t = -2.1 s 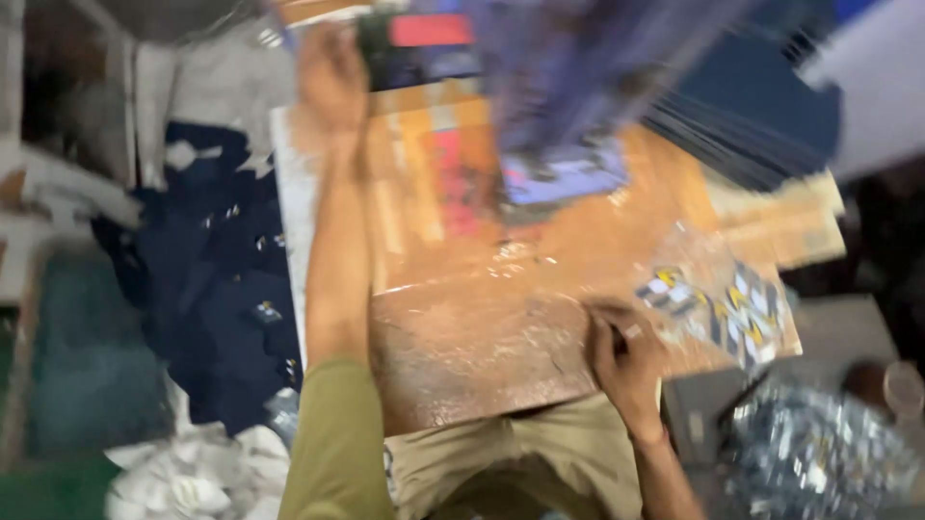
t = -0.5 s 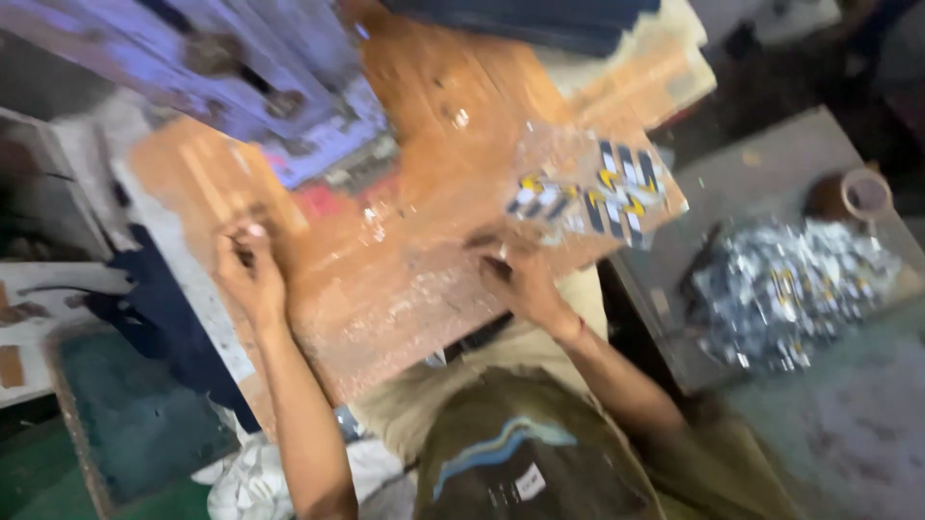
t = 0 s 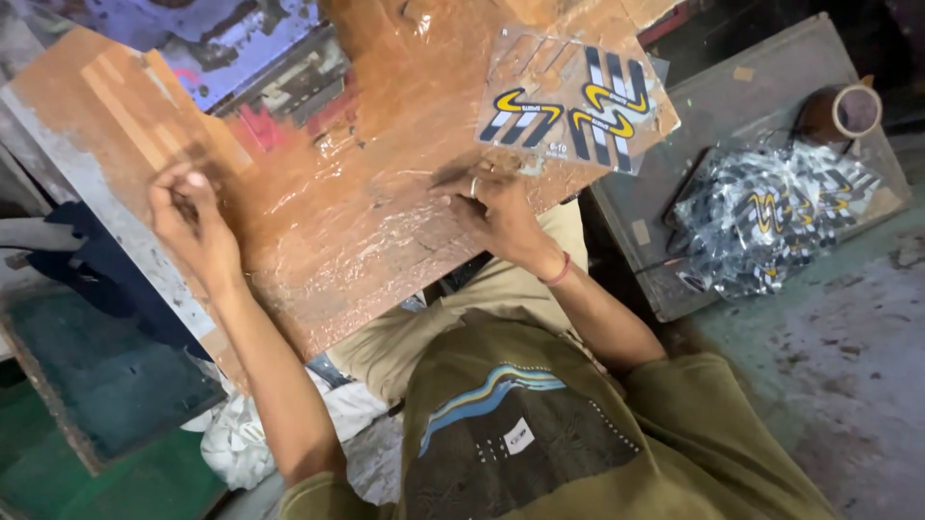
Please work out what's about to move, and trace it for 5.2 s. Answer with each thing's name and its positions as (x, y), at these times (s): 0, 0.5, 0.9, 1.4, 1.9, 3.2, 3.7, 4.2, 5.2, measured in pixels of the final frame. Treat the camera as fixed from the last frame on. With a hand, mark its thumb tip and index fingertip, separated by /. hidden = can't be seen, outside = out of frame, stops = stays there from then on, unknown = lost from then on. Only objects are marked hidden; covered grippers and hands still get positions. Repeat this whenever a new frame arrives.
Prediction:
navy fabric shoe upper: hidden hidden hidden (398, 254) (399, 187) (385, 146) (398, 145) (393, 148) (388, 152)
clear logo transfer sheet: (567, 104) (567, 104) (567, 104) (567, 104) (567, 104) (327, 175) (379, 60) (377, 76) (374, 42)
left hand: (204, 180)/(198, 177) (289, 248)/(276, 238) (289, 243)/(274, 233) (295, 231)/(271, 170) (339, 154)/(245, 108) (352, 167)/(307, 118) (358, 163)/(292, 121) (355, 161)/(300, 111) (348, 161)/(296, 111)

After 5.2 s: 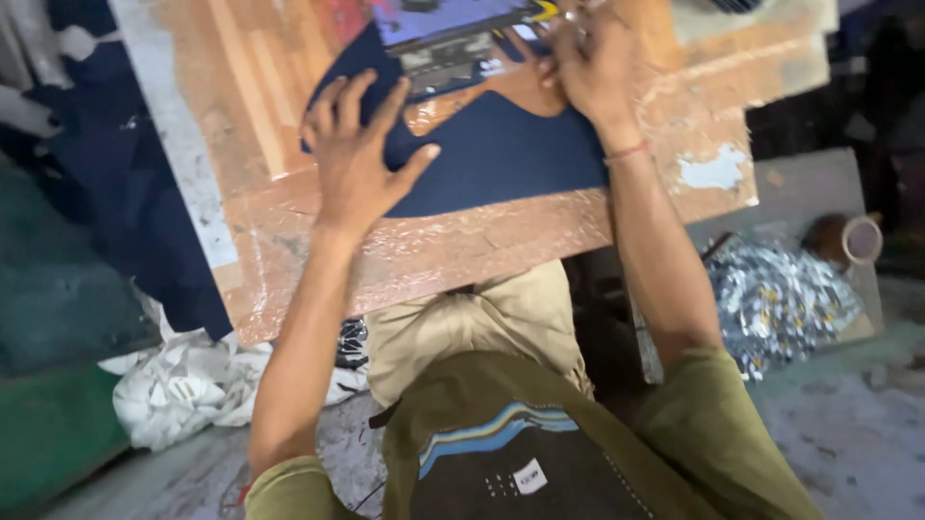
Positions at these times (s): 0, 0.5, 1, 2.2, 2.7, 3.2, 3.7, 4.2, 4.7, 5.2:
navy fabric shoe upper: (462, 152) (449, 137) (449, 137) (449, 137) (449, 137) (449, 137) (449, 137) (469, 140) (468, 148) (428, 233)
clear logo transfer sheet: (491, 43) (510, 30) (510, 30) (510, 30) (510, 30) (510, 30) (510, 30) (510, 30) (510, 30) (390, 130)
clear logo transfer sheet: hidden hidden hidden hidden hidden hidden (486, 245) (692, 136) (682, 146) (695, 142)
stack of logo transfer sheets: hidden hidden outside hidden hidden hidden (166, 46) (166, 46) (166, 46) hidden
left hand: (436, 151)/(405, 88) (357, 212)/(331, 191) (347, 224)/(318, 196) unknown

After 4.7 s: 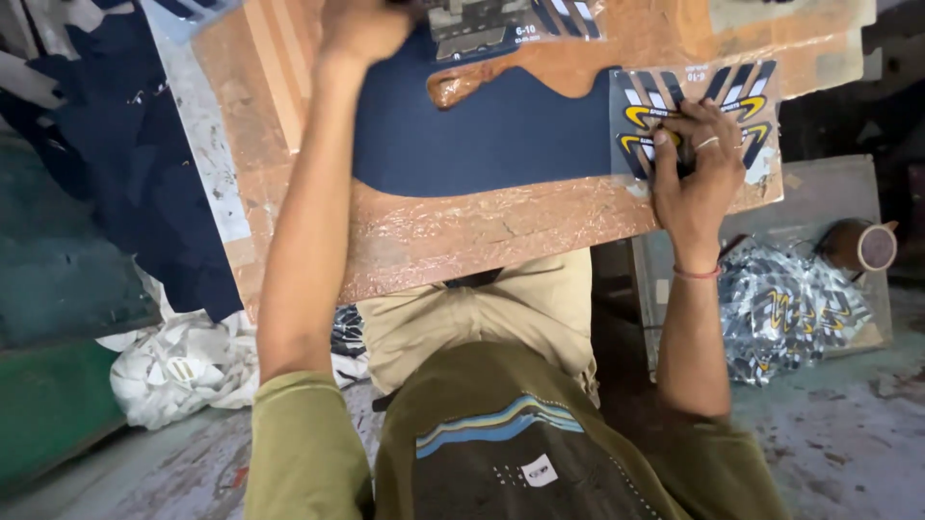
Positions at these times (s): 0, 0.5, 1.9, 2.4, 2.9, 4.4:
navy fabric shoe upper: (477, 130) (431, 210) hidden (410, 252) (387, 250) (376, 251)
clear logo transfer sheet: (528, 26) (397, 96) (343, 164) (650, 261) hidden hidden
clear logo transfer sheet: (694, 123) (708, 118) (631, 129) stops
left hand: (408, 6)/(393, 5) (341, 121)/(312, 97) unknown
right hand: (666, 131)/(670, 122) (676, 128)/(678, 121) (422, 200)/(413, 191) (658, 267)/(683, 255) (775, 236)/(777, 229) (502, 177)/(502, 165)

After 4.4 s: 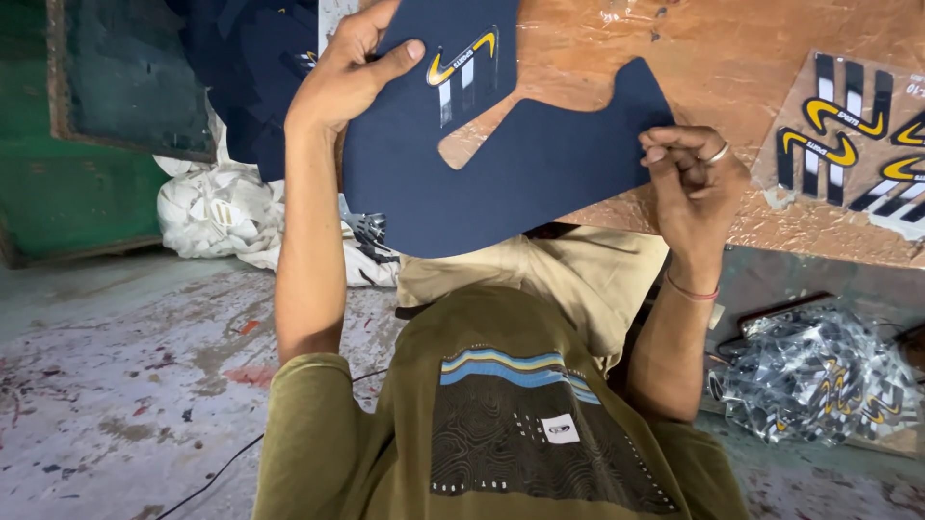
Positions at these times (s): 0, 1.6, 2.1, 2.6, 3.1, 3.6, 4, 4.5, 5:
navy fabric shoe upper: hidden hidden (684, 87) (640, 166) (631, 77) (631, 59) (660, 29) (637, 64) (650, 61)
clear logo transfer sheet: (860, 137) (860, 137) (860, 137) (860, 137) (860, 137) outside (603, 62) outside outside
left hand: (423, 55)/outside (364, 59)/(344, 17) (436, 47)/outside (616, 122)/(596, 5) outside (610, 43)/outside (601, 43)/outside (611, 67)/outside (621, 60)/outside

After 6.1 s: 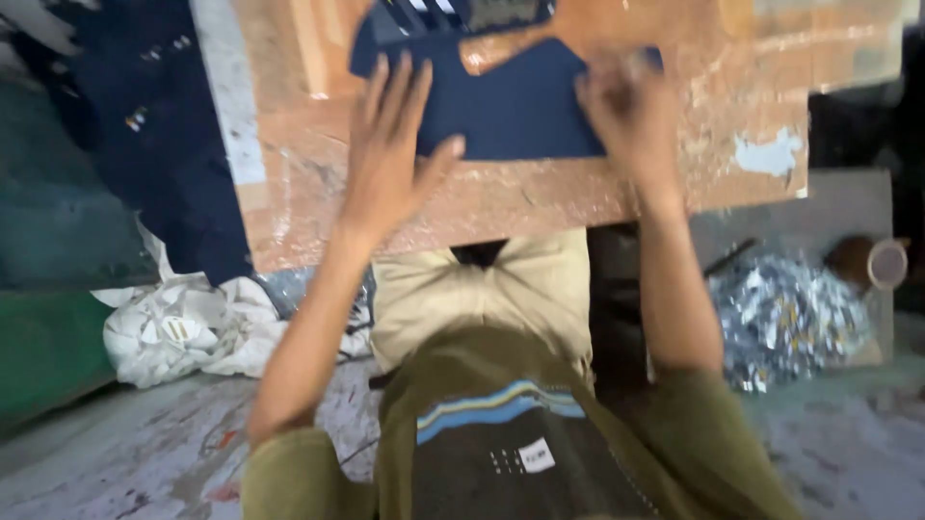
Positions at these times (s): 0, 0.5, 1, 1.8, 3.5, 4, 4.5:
navy fabric shoe upper: (499, 94) (499, 94) (499, 94) (499, 94) (353, 230) (321, 259) (349, 241)
clear logo transfer sheet: (455, 14) (455, 14) (455, 14) (455, 14) (261, 146) (244, 174) (254, 172)
left hand: (459, 138)/(421, 62) outside unknown
right hand: (586, 83)/(598, 82) (605, 147)/(612, 133) (607, 138)/(608, 129) (609, 140)/(613, 136) unknown

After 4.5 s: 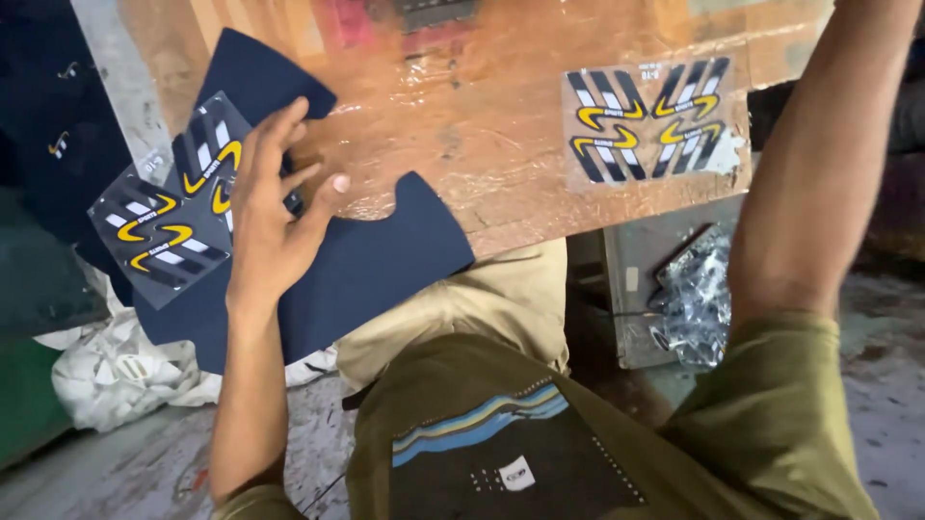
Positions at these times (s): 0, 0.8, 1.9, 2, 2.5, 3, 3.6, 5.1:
navy fabric shoe upper: (311, 274) (348, 285) (348, 285) (348, 285) (348, 285) (348, 285) (348, 285) (315, 322)
navy fabric shoe upper: hidden (478, 210) (455, 135) (455, 139) (468, 146) (469, 133) (478, 133) (490, 125)
clear logo transfer sheet: (176, 209) (176, 209) (176, 209) (176, 209) (176, 209) (176, 209) (176, 209) (209, 297)
clear logo transfer sheet: (647, 121) (647, 121) (743, 183) (761, 191) (411, 57) (437, 54) (435, 50) hidden
left hand: (345, 179)/(303, 105) (461, 171)/(395, 63) (432, 120)/(416, 48) (436, 135)/(422, 62) (441, 136)/(407, 69) (444, 123)/(403, 53) (446, 126)/(409, 56) (275, 245)/(279, 244)

